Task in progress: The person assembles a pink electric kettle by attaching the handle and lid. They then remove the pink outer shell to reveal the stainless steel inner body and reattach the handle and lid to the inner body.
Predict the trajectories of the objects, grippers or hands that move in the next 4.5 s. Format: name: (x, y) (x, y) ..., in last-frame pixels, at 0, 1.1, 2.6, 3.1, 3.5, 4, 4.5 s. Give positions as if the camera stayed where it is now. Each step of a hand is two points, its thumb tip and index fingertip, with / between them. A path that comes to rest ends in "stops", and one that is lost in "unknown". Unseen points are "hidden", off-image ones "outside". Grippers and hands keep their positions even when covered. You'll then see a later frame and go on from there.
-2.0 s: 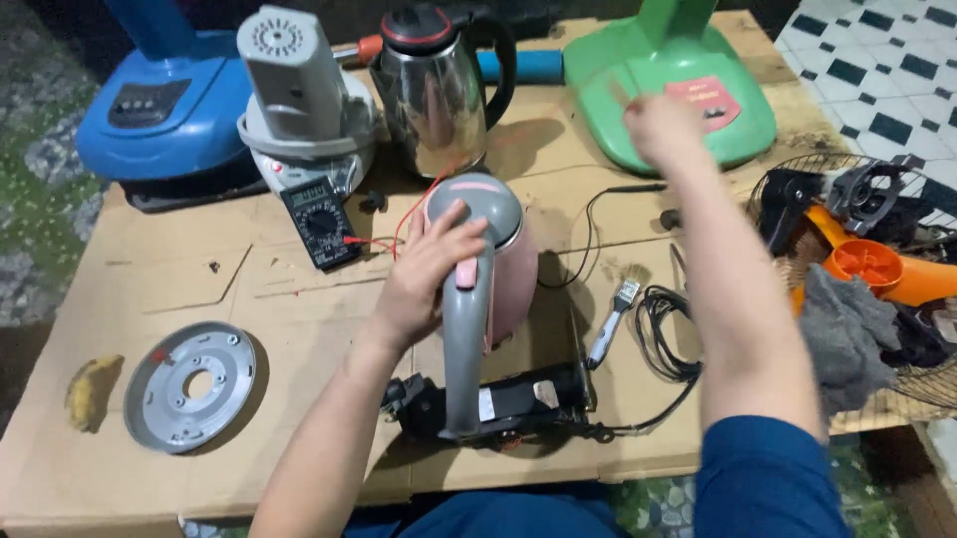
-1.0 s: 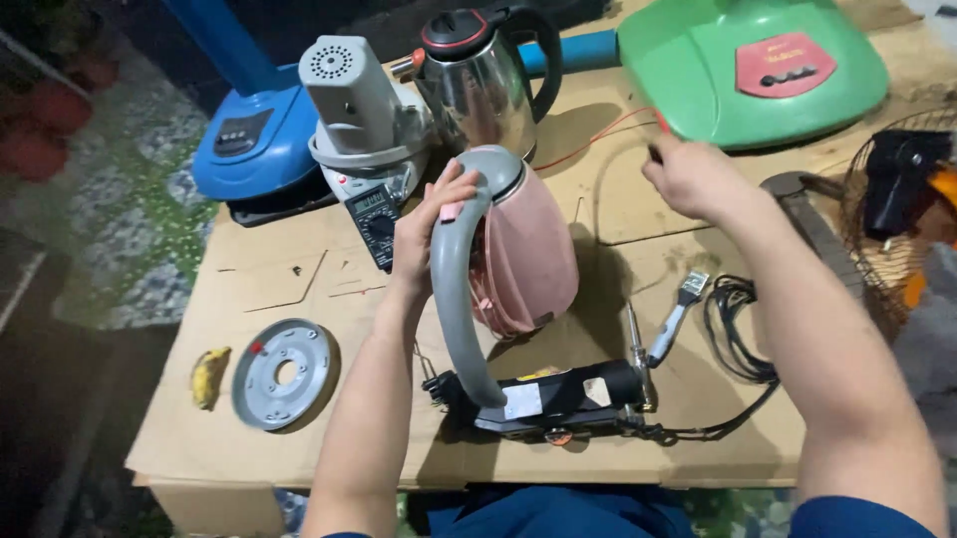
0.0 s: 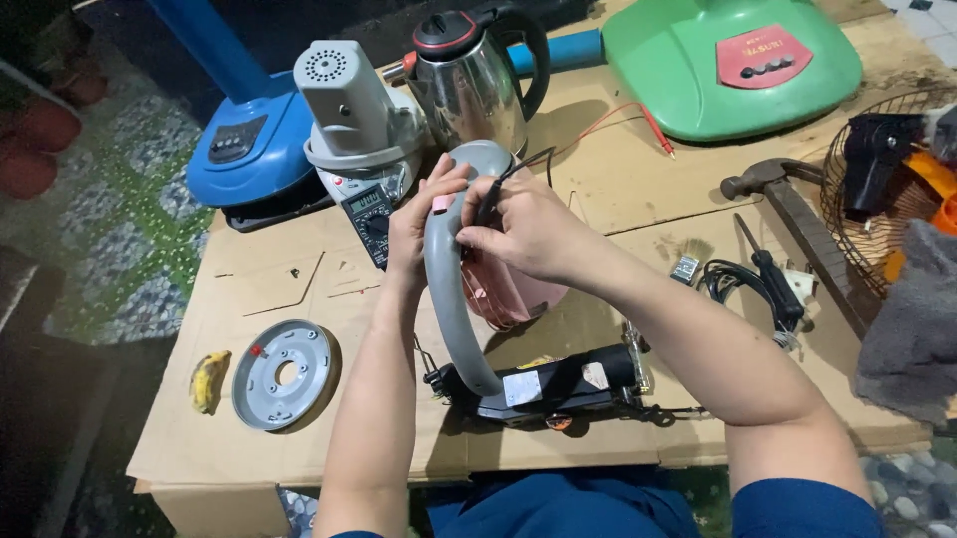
pink electric kettle with grey handle: (490, 247) (479, 242) (499, 208) (501, 221) (490, 227) (473, 232) (483, 227)
black multimeter probe: (489, 202) (485, 237) (631, 346) (604, 273) (620, 241) (619, 269) (609, 261)
small pink switch button: (443, 202) (448, 217) (499, 113) (509, 135) (532, 159) (526, 183) (532, 167)
left hand: (453, 202)/(468, 184) (460, 216)/(469, 195) (487, 106)/(487, 130) (484, 148)/(487, 151) (499, 158)/(504, 160) (490, 172)/(500, 178) (497, 163)/(503, 165)
right hand: (456, 234)/(462, 226) (462, 259)/(461, 251) (606, 379)/(605, 371) (613, 266)/(621, 257) (620, 221)/(624, 217) (621, 247)/(620, 245) (601, 229)/(604, 225)

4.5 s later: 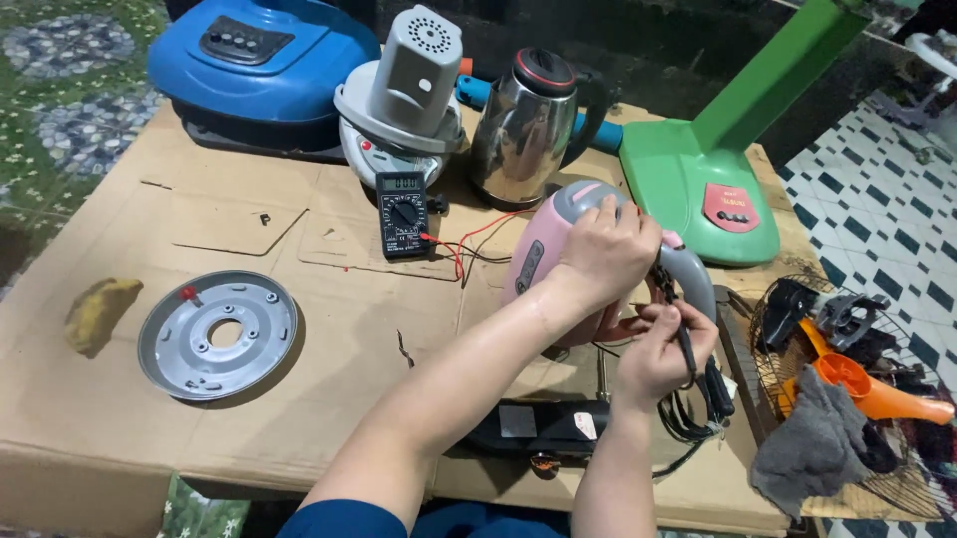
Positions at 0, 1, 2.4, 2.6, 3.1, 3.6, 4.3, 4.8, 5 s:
pink electric kettle with grey handle: (591, 269) (609, 260) (627, 310) (638, 299) (637, 294) (635, 290) (633, 290) stops
black multimeter probe: (683, 338) (640, 511) (800, 444) (746, 423) (730, 315) (735, 285) (746, 299) (744, 294) (742, 291)
small pink switch button: (671, 239) (676, 194) (699, 281) (711, 253) (713, 247) (716, 241) (718, 240) (715, 232) (715, 232)
left hand: (639, 222)/(638, 225) (653, 193)/(645, 194) (678, 273)/(680, 273) (674, 248)/(679, 257) (677, 250)/(679, 247) (696, 244)/(681, 240) (685, 240)/(683, 240) stops
right hand: (679, 308)/(678, 305) (632, 534)/(637, 449) (789, 440)/(843, 436) (746, 450)/(752, 396) (728, 318)/(726, 306) (725, 273)/(730, 272) (733, 286)/(735, 284) (729, 277)/(729, 273) (726, 273)/(728, 271)

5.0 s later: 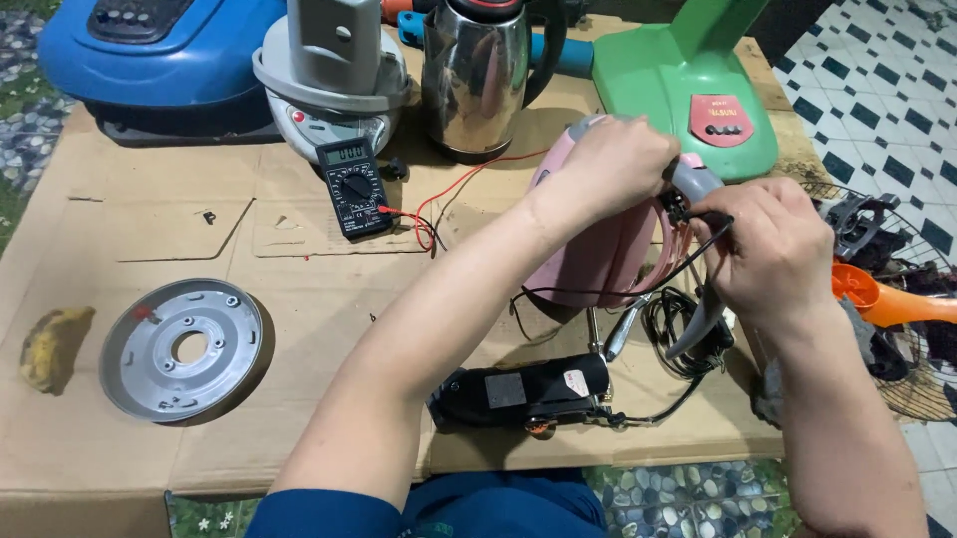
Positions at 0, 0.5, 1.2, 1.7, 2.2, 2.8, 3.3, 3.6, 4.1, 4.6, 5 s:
pink electric kettle with grey handle: (604, 232) (606, 237) (594, 245) (600, 248) (592, 242) (593, 243) (592, 241) (594, 244) (589, 245) (596, 240) (597, 246)
black multimeter probe: (718, 232) (688, 197) (674, 272) (681, 278) (684, 275) (690, 282) (687, 283) (675, 278) (680, 282) (681, 275) (678, 300)
small pink switch button: (691, 160) (694, 171) (690, 227) (693, 231) (693, 217) (690, 217) (686, 219) (688, 224) (693, 229) (689, 213) (679, 217)
left hand: (661, 171)/(654, 166) (664, 174)/(658, 175) (661, 213)/(658, 213) (677, 225)/(665, 219) (665, 205)/(664, 203) (665, 209)/(662, 204) (655, 205)/(657, 207) (673, 225)/(666, 210) (669, 213)/(671, 211) (657, 217)/(673, 209) (646, 218)/(658, 217)
right hand: (697, 214)/(701, 210) (692, 205)/(717, 209) (684, 270)/(680, 262) (692, 281)/(678, 268) (694, 279)/(682, 261) (697, 281)/(680, 267) (694, 282)/(679, 264) (691, 291)/(677, 270) (681, 288)/(676, 266) (692, 291)/(680, 271) (678, 304)/(686, 304)

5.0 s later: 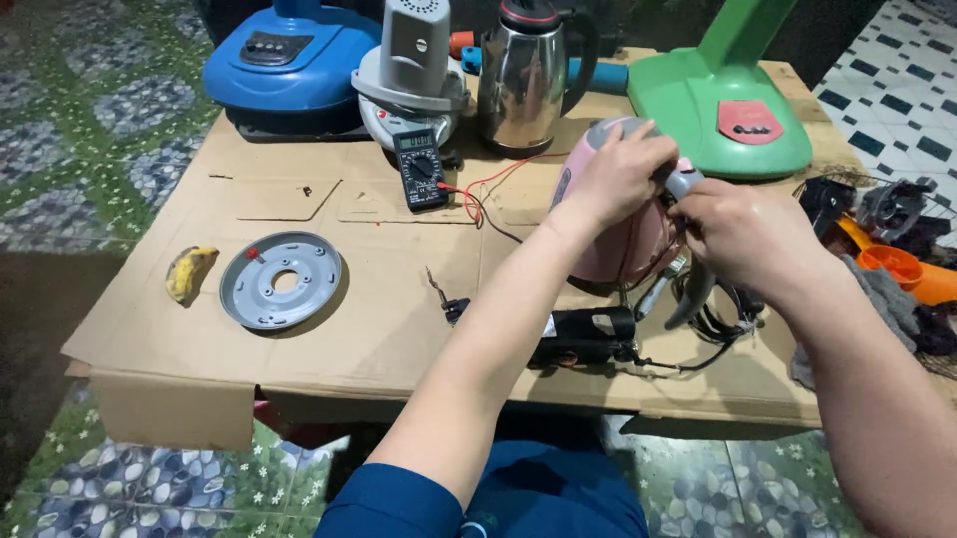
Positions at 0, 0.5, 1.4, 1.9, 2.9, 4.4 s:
black multimeter probe: (680, 224) (670, 213) (659, 82) outside (660, 153) (659, 153)
small pink switch button: (685, 166) (685, 161) (684, 155) (663, 202) hidden hidden
left hand: (656, 170)/(666, 167) (660, 175)/(669, 160) (666, 157)/(666, 160) (636, 214)/(669, 175) (532, 200)/(551, 167) (515, 167)/(492, 131)
right hand: (680, 225)/(689, 229) (669, 217)/(681, 217) (658, 201)/(673, 209) (639, 4)/outside (655, 161)/(662, 159) (695, 208)/(694, 197)

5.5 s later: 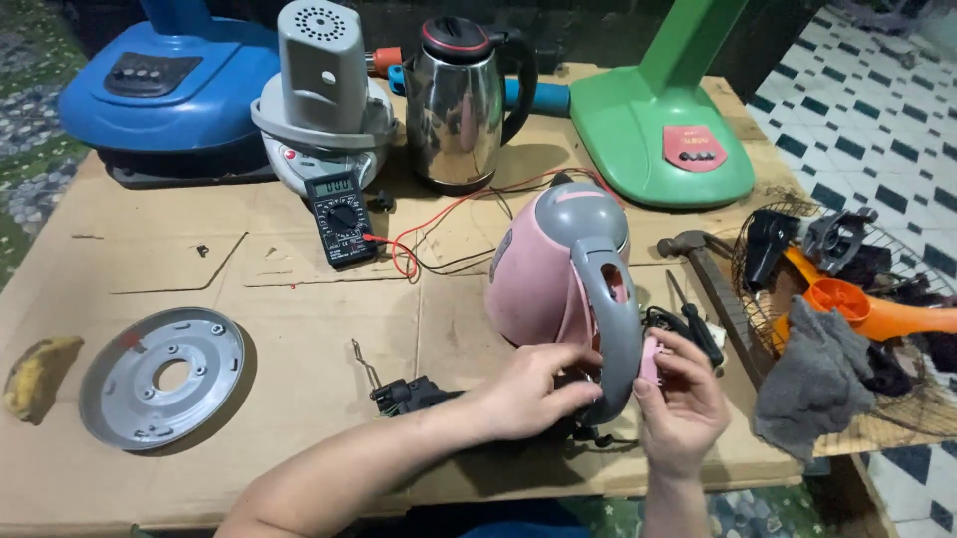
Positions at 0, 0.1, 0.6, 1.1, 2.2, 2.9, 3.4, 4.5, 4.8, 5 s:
pink electric kettle with grey handle: (561, 276) (560, 274) (541, 251) (523, 266) (522, 274) (524, 264) (532, 254) stops
small pink switch button: (650, 360) (650, 352) (551, 321) (602, 298) (494, 233) (545, 266) (509, 241) (511, 221) (511, 229) (514, 229)
left hand: (598, 389)/(603, 367) (588, 360)/(583, 348) (511, 300)/(513, 259) (449, 309)/(460, 283) (460, 293)/(444, 223) (481, 273)/(475, 191) (491, 255)/(482, 141) (491, 261)/(489, 232) (505, 279)/(495, 248) (517, 263)/(501, 252)
right hand: (639, 378)/(658, 358) (643, 366)/(658, 350) (545, 340)/(553, 311) (598, 309)/(604, 286) (492, 235)/(485, 222) (557, 274)/(555, 255) (528, 250)/(512, 245) (509, 259)/(511, 252) (514, 255)/(516, 221) (523, 252)/(520, 222)

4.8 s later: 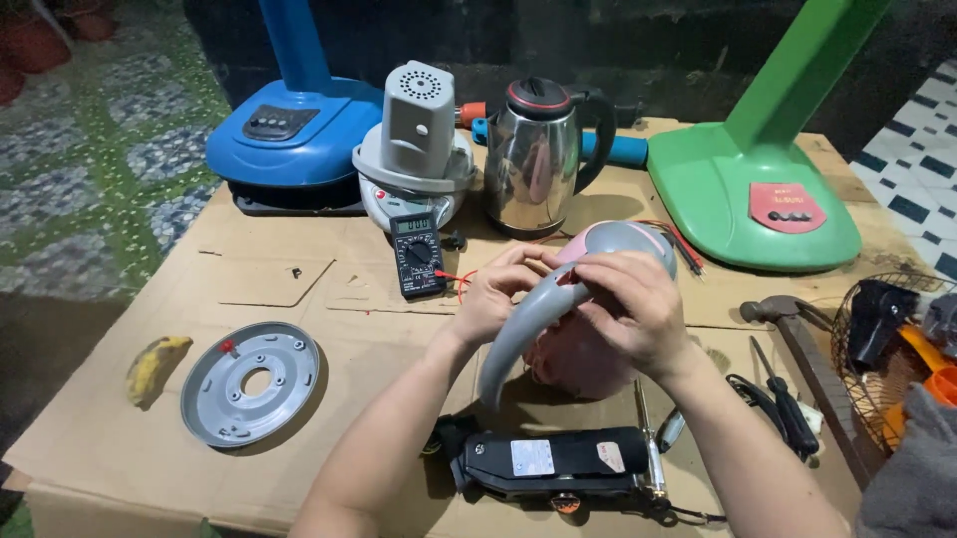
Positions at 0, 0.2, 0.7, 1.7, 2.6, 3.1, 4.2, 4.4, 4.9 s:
pink electric kettle with grey handle: (591, 309) (590, 309) (606, 309) (612, 308) (596, 301) (587, 295) (593, 289) (592, 292) (590, 298)
small pink switch button: (568, 276) (572, 277) hidden hidden (605, 300) (603, 296) hidden hidden (623, 318)
left hand: (559, 326)/(551, 294) (572, 311)/(557, 299) (600, 299)/(581, 288) (604, 302)/(622, 297) (580, 323)/(599, 306) (585, 336)/(598, 313) (581, 337)/(635, 302) (572, 353)/(648, 306) (587, 344)/(574, 304)
right hand: (570, 303)/(575, 269) (579, 300)/(578, 270) (604, 320)/(607, 276) (617, 363)/(633, 299) (564, 389)/(619, 322) (576, 393)/(629, 341) (579, 398)/(642, 325) (577, 395)/(641, 330) (612, 398)/(666, 345)

